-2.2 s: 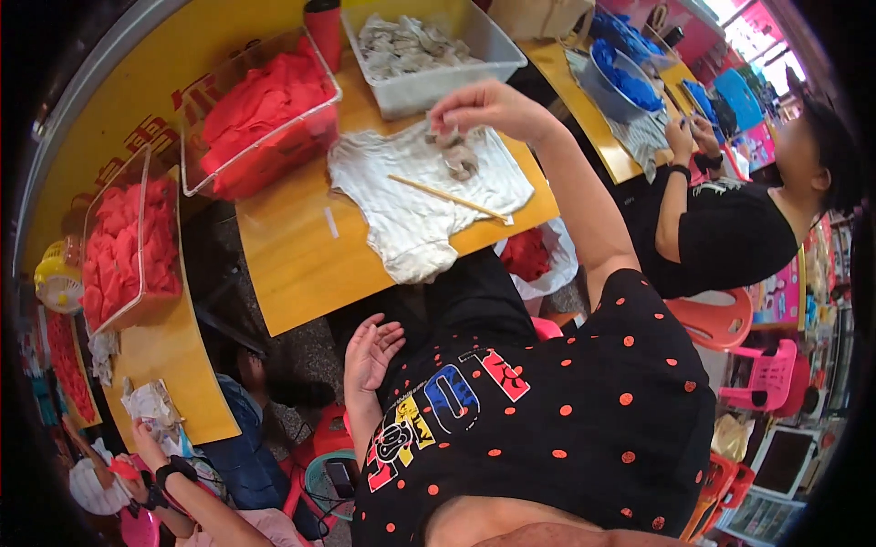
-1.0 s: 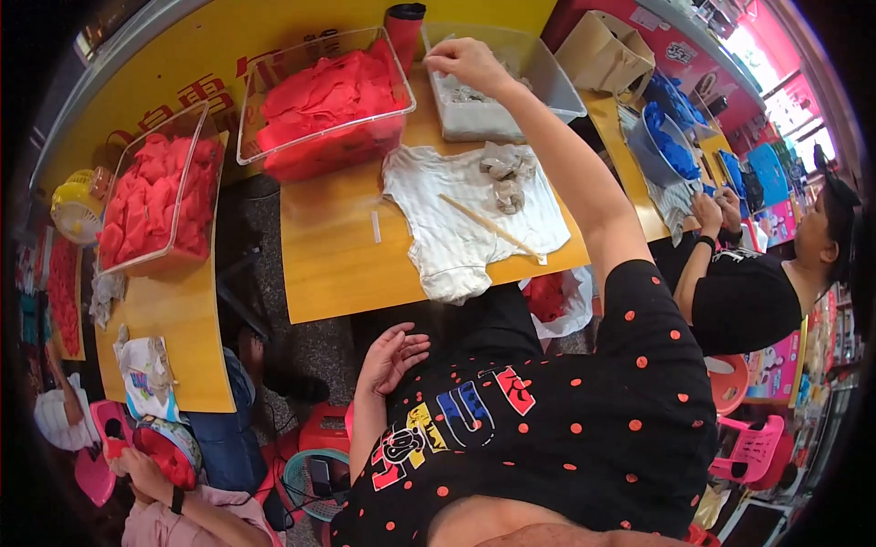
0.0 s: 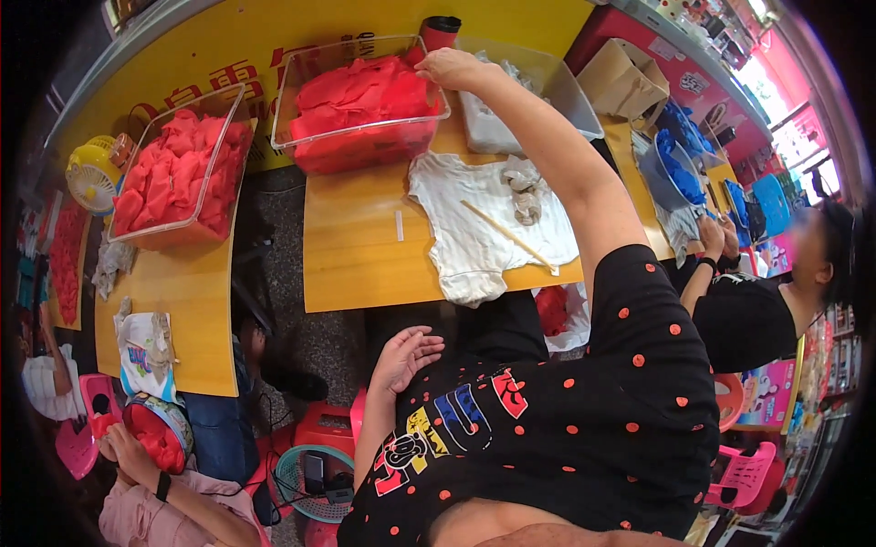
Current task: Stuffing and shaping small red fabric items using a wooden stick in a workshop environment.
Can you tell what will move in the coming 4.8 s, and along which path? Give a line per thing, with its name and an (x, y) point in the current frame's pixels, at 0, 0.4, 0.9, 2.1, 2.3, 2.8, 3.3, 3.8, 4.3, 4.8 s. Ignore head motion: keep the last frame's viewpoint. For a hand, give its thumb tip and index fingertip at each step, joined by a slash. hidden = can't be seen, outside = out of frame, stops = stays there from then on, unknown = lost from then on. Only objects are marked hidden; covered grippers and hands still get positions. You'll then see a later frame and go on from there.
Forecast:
small red fabric piece: (418, 59) (397, 136) (412, 315) (435, 328) (427, 333) (411, 330) (406, 322) (398, 317) (411, 324) (415, 326)
left hand: (420, 333)/(429, 330) (406, 319)/(414, 315) (388, 315)/(391, 307) (409, 325)/(411, 320) (404, 321)/(404, 320) (405, 321)/(404, 325) (399, 315)/(397, 301) (390, 309)/(392, 295) (399, 313)/(397, 302) (397, 316)/(400, 309)
right hand: (418, 78)/(417, 71) (433, 134)/(417, 142) (441, 286)/(423, 297) (436, 309)/(435, 297) (432, 321)/(438, 302) (419, 325)/(416, 320) (411, 332)/(411, 322) (404, 332)/(400, 327) (416, 321)/(419, 315) (419, 316)/(420, 309)

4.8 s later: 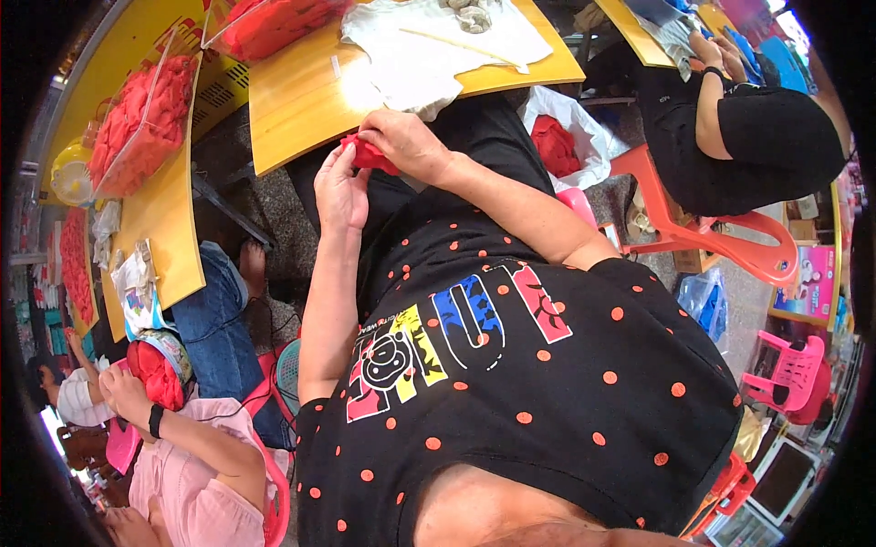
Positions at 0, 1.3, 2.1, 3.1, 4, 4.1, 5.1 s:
small red fabric piece: (367, 153) (349, 141) (342, 140) (339, 149) (356, 155) (356, 156) (343, 140)
left hand: (345, 147)/(348, 140) (342, 139)/(335, 132) (334, 138)/(334, 125) (337, 145)/(332, 134) (354, 135)/(354, 122) (353, 135)/(353, 122) (345, 138)/(344, 126)

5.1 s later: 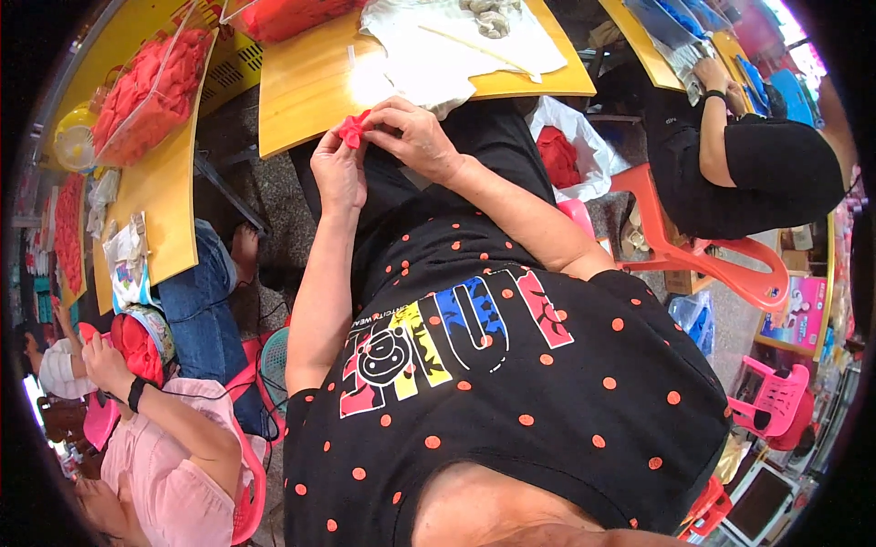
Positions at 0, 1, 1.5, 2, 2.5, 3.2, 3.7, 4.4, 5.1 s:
small red fabric piece: (352, 130) (348, 136) (374, 124) (357, 122) (355, 131) (366, 121) (359, 125) (366, 134) (354, 127)
left hand: (354, 128)/(353, 116) (346, 131)/(349, 122) (371, 129)/(376, 121) (358, 123)/(367, 121) (337, 128)/(347, 124) (366, 128)/(364, 116) (348, 129)/(350, 129) (345, 122)/(347, 121) (337, 119)/(347, 110)
right hand: (372, 136)/(366, 124) (370, 136)/(365, 122) (380, 121)/(377, 126) (379, 123)/(379, 117) (372, 126)/(371, 132) (384, 113)/(382, 112) (389, 112)/(391, 107) (391, 115)/(387, 115) (467, 41)/(470, 34)

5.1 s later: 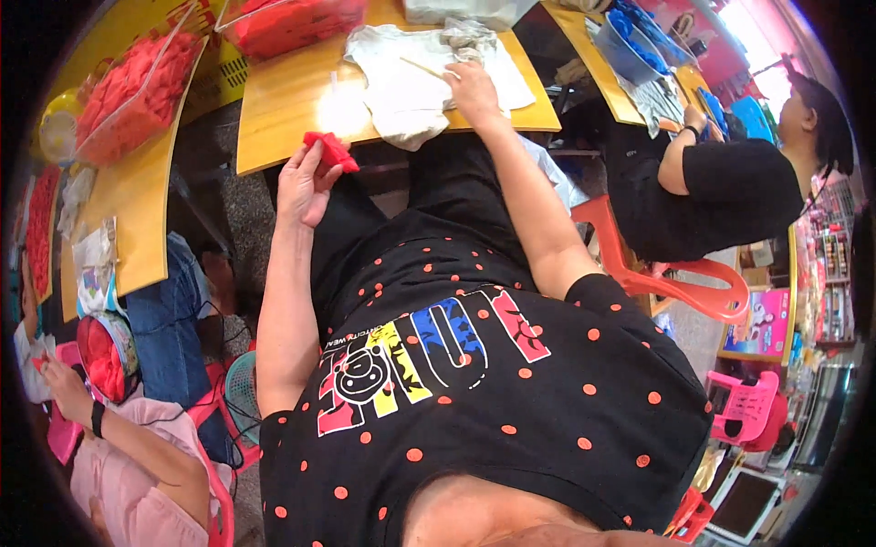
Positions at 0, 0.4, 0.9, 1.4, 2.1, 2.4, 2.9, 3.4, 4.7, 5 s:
small red fabric piece: (331, 150) (330, 151) (354, 160) (346, 158) (316, 149) (329, 155) (346, 159) stops
thin wooden stick: (443, 77) (425, 59) (356, 118) (348, 133) (380, 157) (375, 167) (382, 176) stops
left hand: (317, 141)/(326, 134) (314, 144)/(328, 135) (343, 149)/(354, 145) (333, 148)/(345, 146) (297, 146)/(305, 137) (319, 147)/(325, 137) (352, 155)/(354, 150) (338, 148)/(353, 153) (323, 144)/(332, 140) (333, 149)/(340, 145)
right hand: (444, 74)/(447, 68) (446, 72)/(448, 70) (362, 155)/(361, 156) (362, 157)/(370, 147) (408, 166)/(402, 160) (403, 174)/(397, 167) (397, 181)/(389, 178) (399, 179)/(389, 175) (385, 180)/(376, 181) (392, 176)/(386, 169)

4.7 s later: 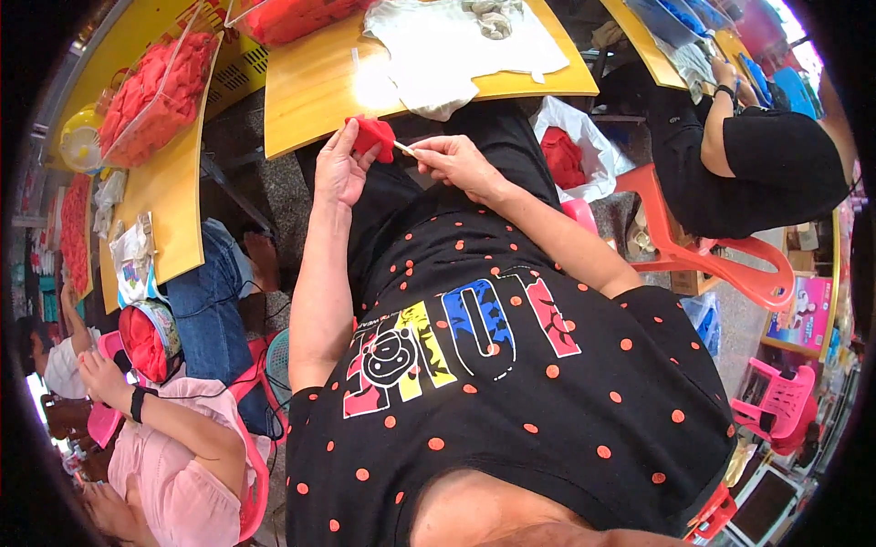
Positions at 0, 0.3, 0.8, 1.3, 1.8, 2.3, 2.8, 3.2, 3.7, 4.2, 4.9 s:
small red fabric piece: (372, 137) (376, 139) (366, 131) (343, 129) (350, 128) (356, 133) (381, 141) (372, 132) (373, 128) (383, 132) (374, 147)
thin wooden stick: (407, 149) (410, 144) (404, 146) (444, 119) (415, 121) (420, 131) (419, 148) (411, 139) (413, 139) (417, 136) (410, 147)
left hand: (349, 122)/(359, 117) (360, 126)/(367, 121) (337, 121)/(353, 114) (314, 127)/(327, 120) (329, 123)/(333, 120) (343, 124)/(342, 118) (386, 135)/(371, 113) (341, 118)/(356, 115) (365, 147)/(362, 108) (357, 125)/(364, 109) (362, 129)/(367, 127)
right hand: (416, 153)/(407, 155) (423, 149)/(417, 142) (419, 151)/(409, 155) (447, 122)/(436, 122) (441, 130)/(439, 128) (439, 136)/(437, 133) (434, 149)/(432, 146) (430, 144)/(428, 137) (431, 147)/(428, 143) (432, 137)/(426, 139) (423, 152)/(418, 155)

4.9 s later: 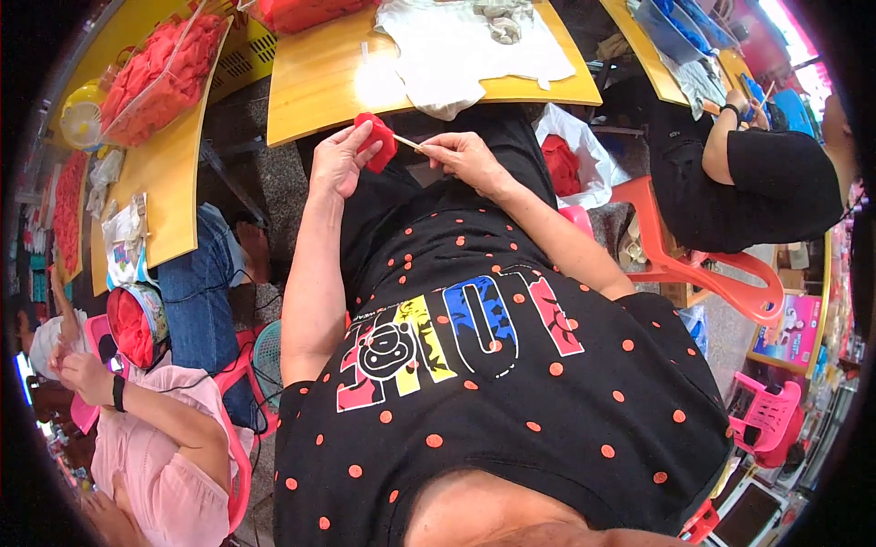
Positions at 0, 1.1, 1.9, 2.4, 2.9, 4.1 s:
left hand: (366, 122)/(370, 121) (354, 115)/(369, 116) (352, 114)/(367, 109) (352, 115)/(365, 112) (344, 115)/(359, 111) (354, 115)/(361, 112)

